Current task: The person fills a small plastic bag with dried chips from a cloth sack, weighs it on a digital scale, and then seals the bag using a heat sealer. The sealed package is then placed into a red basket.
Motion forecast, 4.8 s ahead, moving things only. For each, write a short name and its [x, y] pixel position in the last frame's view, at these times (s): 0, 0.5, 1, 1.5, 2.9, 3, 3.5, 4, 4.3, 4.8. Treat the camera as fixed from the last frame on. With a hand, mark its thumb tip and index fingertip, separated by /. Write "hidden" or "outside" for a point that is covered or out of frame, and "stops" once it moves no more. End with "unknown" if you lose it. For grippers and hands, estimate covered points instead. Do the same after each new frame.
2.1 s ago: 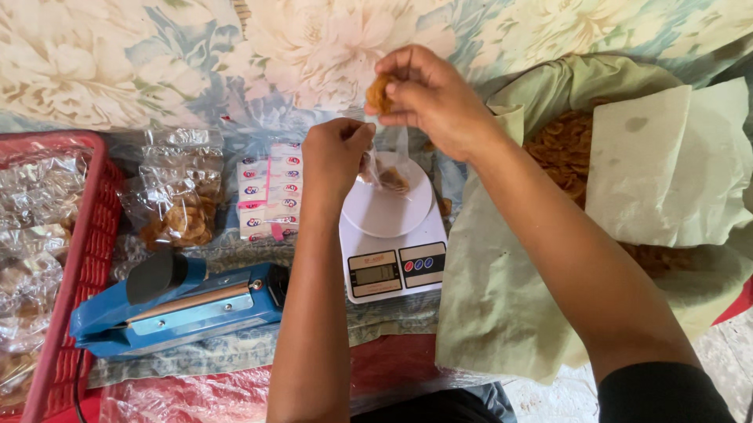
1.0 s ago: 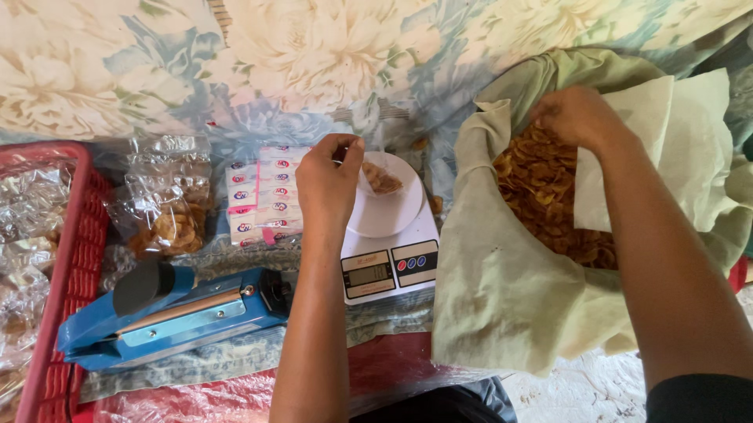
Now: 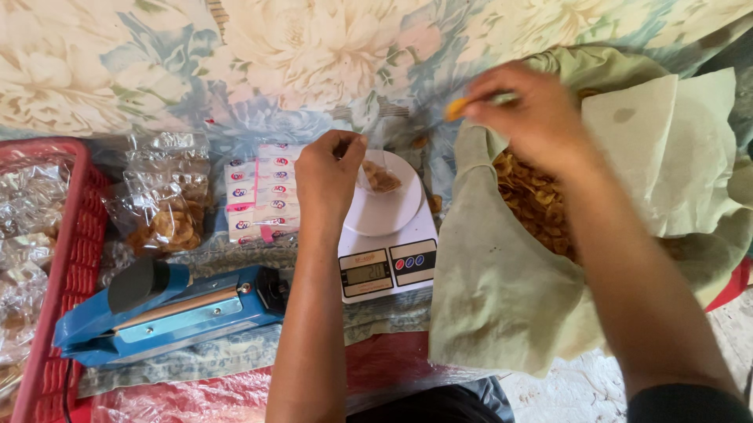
small clear plastic bag: [376, 167] [367, 175] [372, 170] [375, 171] [377, 175] [376, 175] [378, 183] stops
pinch of dried chips: [456, 108] [409, 139] [367, 166] hidden hidden hidden hidden hidden hidden hidden
pinch of dried chips: hidden hidden hidden hidden hidden hidden [378, 147] [367, 176] [372, 180] hidden
left hand: [360, 138]/[356, 140] [351, 139]/[352, 141] [345, 141]/[341, 142] [356, 150]/[354, 151] [360, 156]/[358, 157] [358, 156]/[358, 158] [361, 158]/[363, 163] [354, 157]/[357, 163] [351, 158]/[356, 163] [360, 162]/[362, 166]
right hand: [470, 113]/[469, 103] [369, 162]/[364, 156] [403, 144]/[413, 136] [532, 121]/[526, 116] [528, 158]/[519, 144] [534, 148]/[526, 140] [392, 153]/[386, 139] [379, 175]/[376, 172] [387, 150]/[376, 138] [544, 108]/[540, 102]

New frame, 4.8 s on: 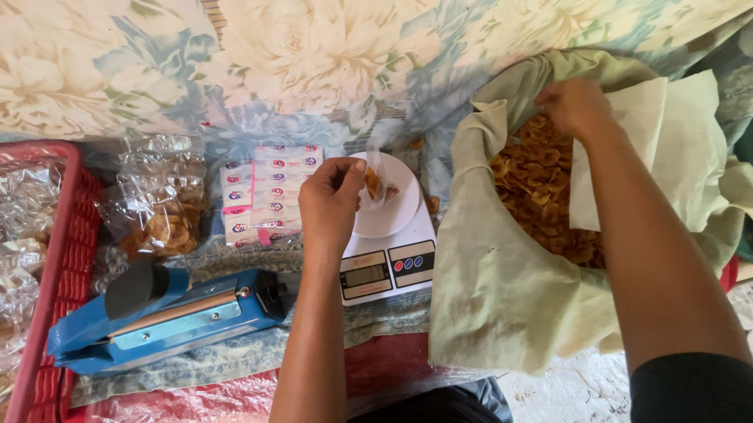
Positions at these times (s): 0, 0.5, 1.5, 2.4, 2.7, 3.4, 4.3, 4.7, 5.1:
pinch of dried chips: hidden hidden hidden hidden [512, 84] [363, 185] hidden hidden hidden
left hand: [360, 163]/[363, 167] [359, 164]/[363, 168] [358, 166]/[362, 171] [356, 168]/[359, 172] [358, 168]/[359, 173] [347, 171]/[352, 175] [370, 191]/[370, 192] [350, 195]/[346, 187] [338, 198]/[326, 179]
right hand: [542, 107]/[539, 102] [552, 141]/[533, 119] [553, 128]/[542, 118] [564, 125]/[559, 114] [519, 85]/[526, 78] [379, 184]/[380, 177] [395, 220]/[398, 177] [426, 214]/[428, 184] [450, 205]/[452, 182]

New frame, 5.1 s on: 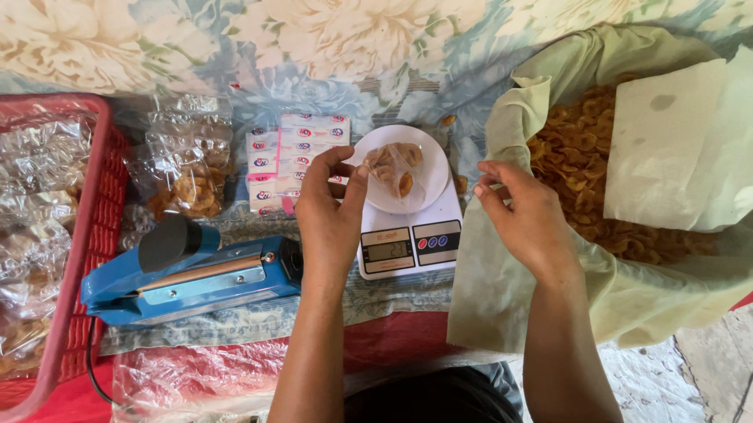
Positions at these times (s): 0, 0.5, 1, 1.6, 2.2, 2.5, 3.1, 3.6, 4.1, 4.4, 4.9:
small clear plastic bag: [395, 172] [395, 172] [398, 168] [397, 155] [401, 159] [399, 160] [398, 172] [398, 172] [398, 172] [401, 174] [391, 200]
left hand: [363, 172]/[350, 152] [371, 177]/[355, 151] [380, 180]/[365, 156] [387, 156]/[379, 132] [387, 148]/[382, 123] [389, 158]/[375, 135] [372, 186]/[345, 155] [357, 186]/[335, 156] [389, 208]/[360, 169] [375, 177]/[369, 165] [354, 178]/[350, 175]
right hand: [479, 187]/[483, 163] [517, 164]/[515, 148] [589, 114]/[577, 105] [560, 111]/[570, 101] [556, 115]/[564, 103] [556, 109]/[565, 98] [557, 106]/[569, 98] [549, 117]/[562, 104] [584, 68]/[597, 54] [410, 243]/[393, 214] [425, 201]/[432, 189]

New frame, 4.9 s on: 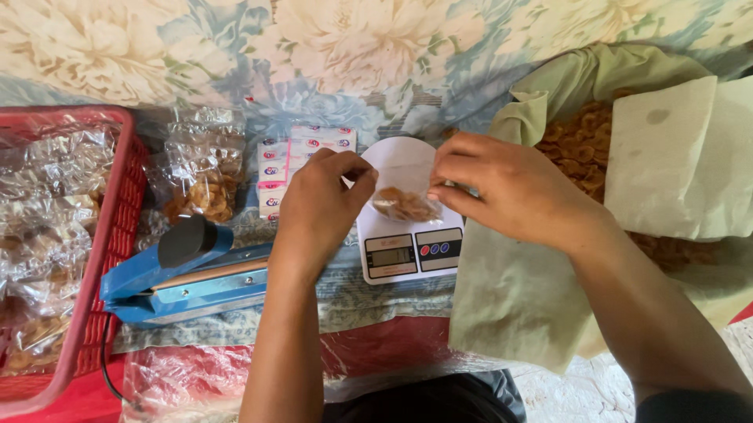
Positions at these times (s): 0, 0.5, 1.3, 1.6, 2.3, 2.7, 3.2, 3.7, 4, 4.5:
small clear plastic bag: [405, 196] [397, 202] [422, 209] [416, 207] [411, 215] [407, 214] [406, 217] [397, 219] [407, 206] [406, 199]
left hand: [370, 177]/[367, 175] [367, 193]/[361, 191] [433, 240]/[419, 190] [407, 221]/[410, 198] [393, 226]/[402, 209] [394, 222]/[399, 203] [378, 205]/[392, 203] [375, 199]/[387, 198] [412, 235]/[380, 178] [404, 230]/[390, 193]
right hand: [436, 197]/[443, 187] [431, 192]/[433, 178] [466, 195]/[472, 147] [454, 197]/[448, 185] [473, 171]/[468, 174] [441, 186]/[433, 183] [446, 195]/[437, 190] [425, 211]/[421, 186] [456, 183]/[444, 180] [456, 176]/[443, 173]

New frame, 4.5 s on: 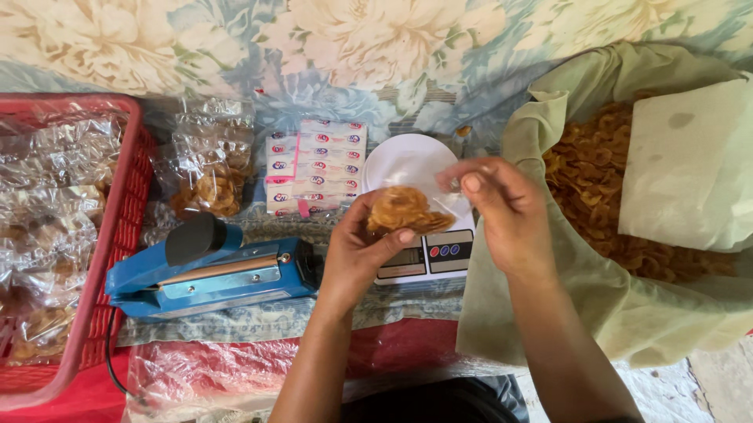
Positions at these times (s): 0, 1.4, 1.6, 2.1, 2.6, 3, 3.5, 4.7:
small clear plastic bag: [413, 202] [398, 209] [395, 208] [401, 209] [403, 203] [403, 193] [400, 199] [397, 198]
left hand: [410, 233]/[396, 194] [372, 205]/[390, 195] [373, 205]/[386, 196] [392, 217]/[388, 196] [396, 221]/[371, 180] [400, 222]/[395, 197] [399, 223]/[392, 192] [390, 210]/[387, 186]
right hand: [466, 179]/[452, 175] [425, 203]/[415, 201] [424, 205]/[417, 199] [442, 185]/[429, 187] [456, 179]/[441, 177] [456, 163]/[461, 114] [414, 181]/[421, 168] [424, 198]/[425, 187]

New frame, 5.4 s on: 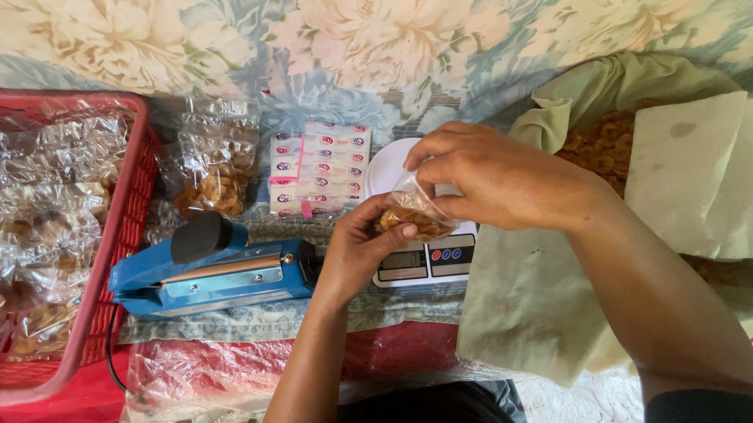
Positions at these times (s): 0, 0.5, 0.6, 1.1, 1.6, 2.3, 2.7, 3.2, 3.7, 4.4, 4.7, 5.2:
small clear plastic bag: [414, 209] [412, 212] [409, 215] [413, 213] [405, 212] [396, 202] [393, 214] [372, 237] [368, 246] [364, 239] [352, 261] [346, 287]
left hand: [412, 230]/[411, 204] [409, 231]/[408, 199] [411, 236]/[410, 202] [407, 236]/[403, 201] [394, 231]/[390, 199] [373, 212]/[372, 194] [360, 210]/[373, 202] [345, 237]/[346, 212] [351, 240]/[346, 222] [339, 232]/[342, 234] [331, 275]/[335, 264] [288, 286]/[303, 283]
right hand: [435, 212]/[433, 198] [455, 205]/[448, 203] [448, 213]/[443, 212] [465, 207]/[466, 203] [453, 210]/[451, 181] [450, 163]/[468, 95] [421, 199]/[410, 194] [398, 211]/[387, 211] [392, 215]/[384, 218] [400, 226]/[376, 225] [377, 240]/[357, 230] [353, 265]/[339, 270]

